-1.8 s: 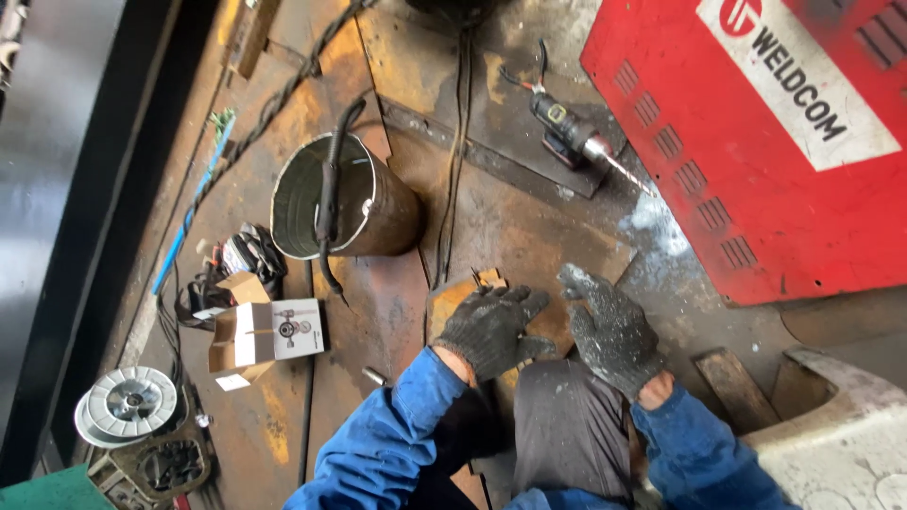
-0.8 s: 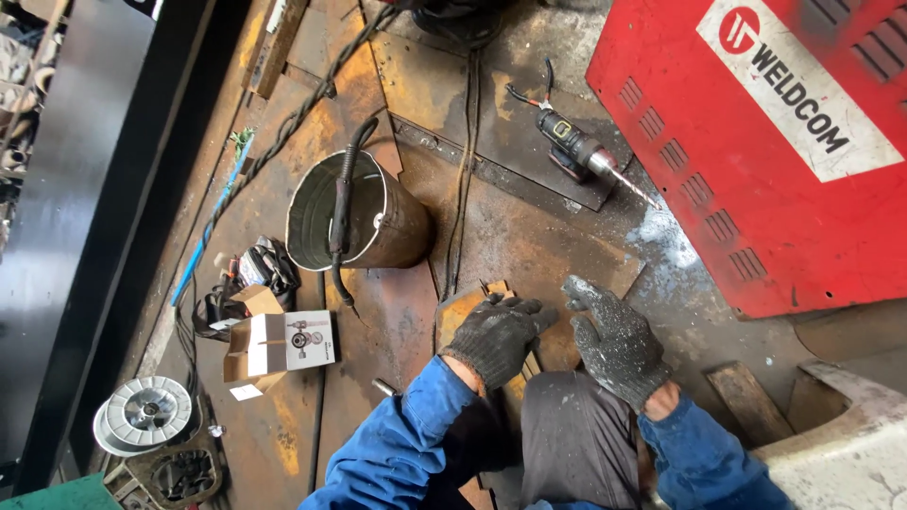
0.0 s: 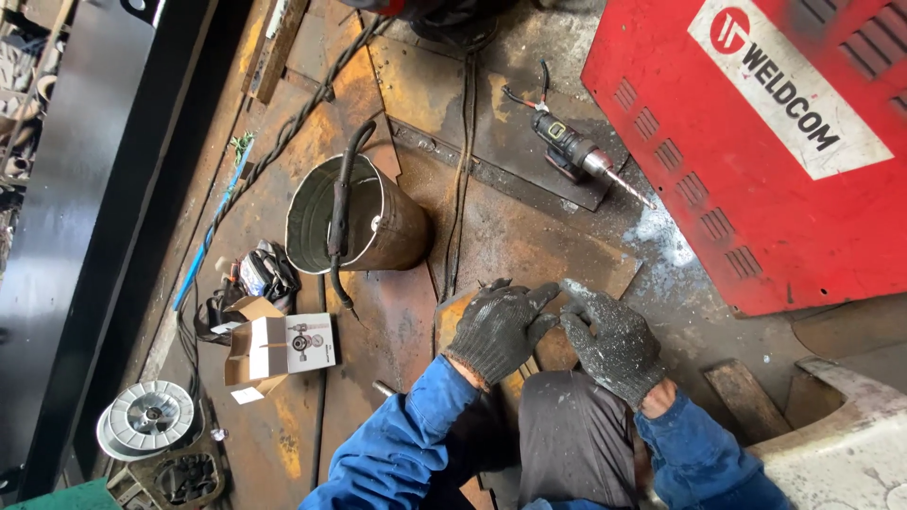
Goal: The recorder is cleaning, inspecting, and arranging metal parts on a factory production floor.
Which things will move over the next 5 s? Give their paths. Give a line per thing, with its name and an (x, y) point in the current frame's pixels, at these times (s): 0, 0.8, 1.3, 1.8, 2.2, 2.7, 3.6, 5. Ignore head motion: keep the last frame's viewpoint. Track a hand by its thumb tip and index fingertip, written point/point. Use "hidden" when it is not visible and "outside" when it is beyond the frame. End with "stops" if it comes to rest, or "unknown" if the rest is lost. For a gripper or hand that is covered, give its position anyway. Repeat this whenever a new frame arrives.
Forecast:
right hand: (566, 318)/(570, 287) (557, 336)/(559, 312) (555, 338)/(554, 313) stops

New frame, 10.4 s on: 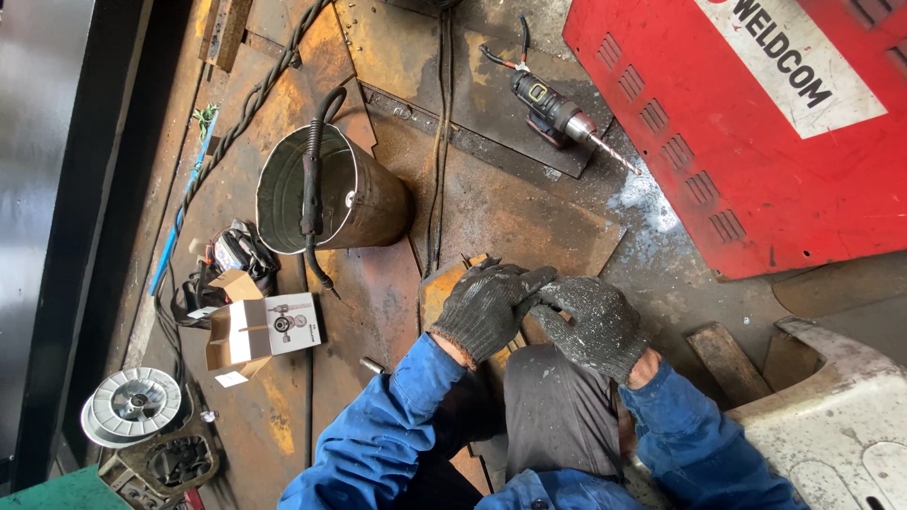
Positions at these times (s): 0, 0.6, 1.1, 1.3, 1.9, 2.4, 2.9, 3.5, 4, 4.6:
left hand: (536, 298)/(552, 272) (536, 298)/(553, 274) (533, 298)/(553, 274) (533, 297)/(554, 274) (537, 298)/(553, 274) (538, 298)/(555, 273) (538, 299)/(553, 274) (538, 288)/(554, 251) (561, 294)/(519, 210) (558, 289)/(563, 264)
right hand: (541, 313)/(541, 294) (540, 312)/(540, 294) (542, 312)/(540, 294) (541, 311)/(542, 295) (542, 312)/(542, 293) (541, 313)/(541, 294) (540, 314)/(539, 294) (539, 314)/(543, 291) (547, 321)/(593, 225) (542, 310)/(562, 244)

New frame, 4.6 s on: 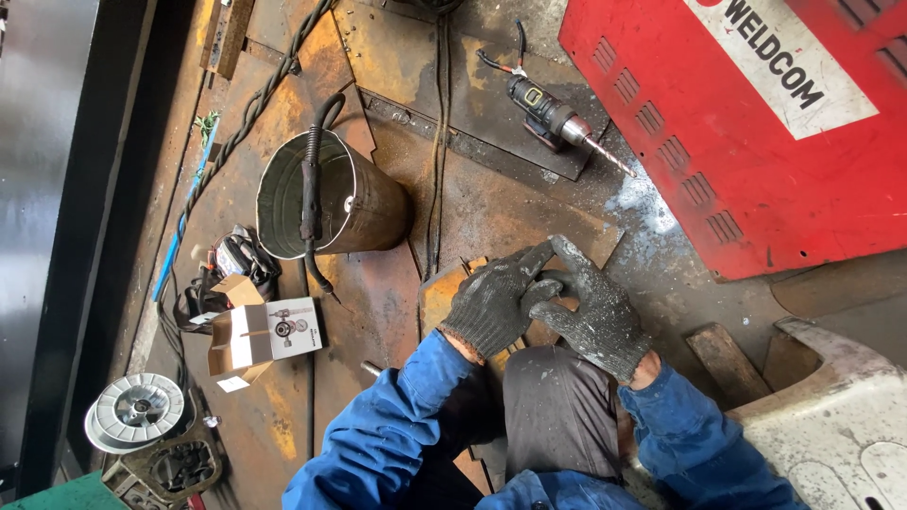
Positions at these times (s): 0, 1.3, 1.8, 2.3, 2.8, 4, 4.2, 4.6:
left hand: (556, 289)/(561, 264) (547, 296)/(547, 242) (547, 301)/(545, 236) (545, 297)/(544, 239) (547, 296)/(549, 246) stops

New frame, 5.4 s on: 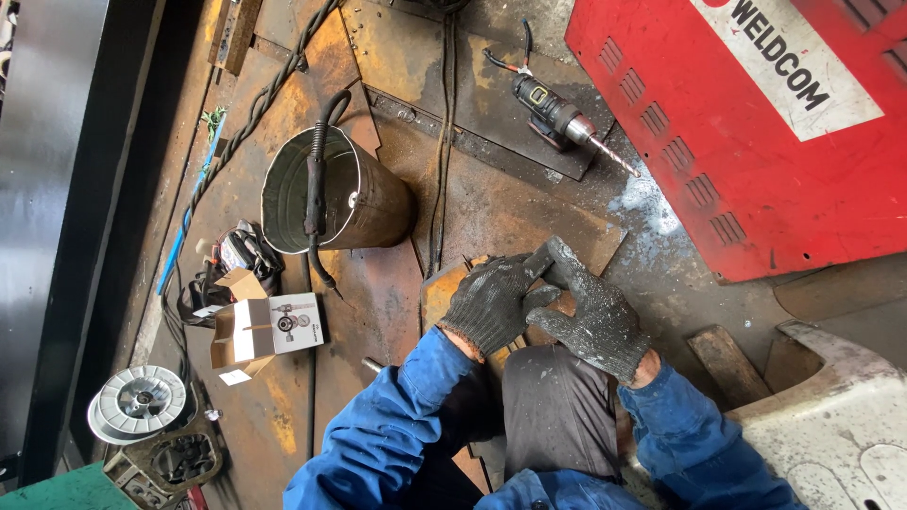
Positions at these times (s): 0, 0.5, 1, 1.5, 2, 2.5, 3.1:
left hand: (548, 296)/(552, 256) (561, 298)/(538, 225) (562, 297)/(546, 258) (543, 287)/(531, 288) stops
right hand: (534, 314)/(555, 243) (539, 314)/(562, 237) (545, 300)/(564, 248) (558, 289)/(576, 297) (568, 285)/(567, 296) (566, 292)/(561, 289) (570, 284)/(561, 292)

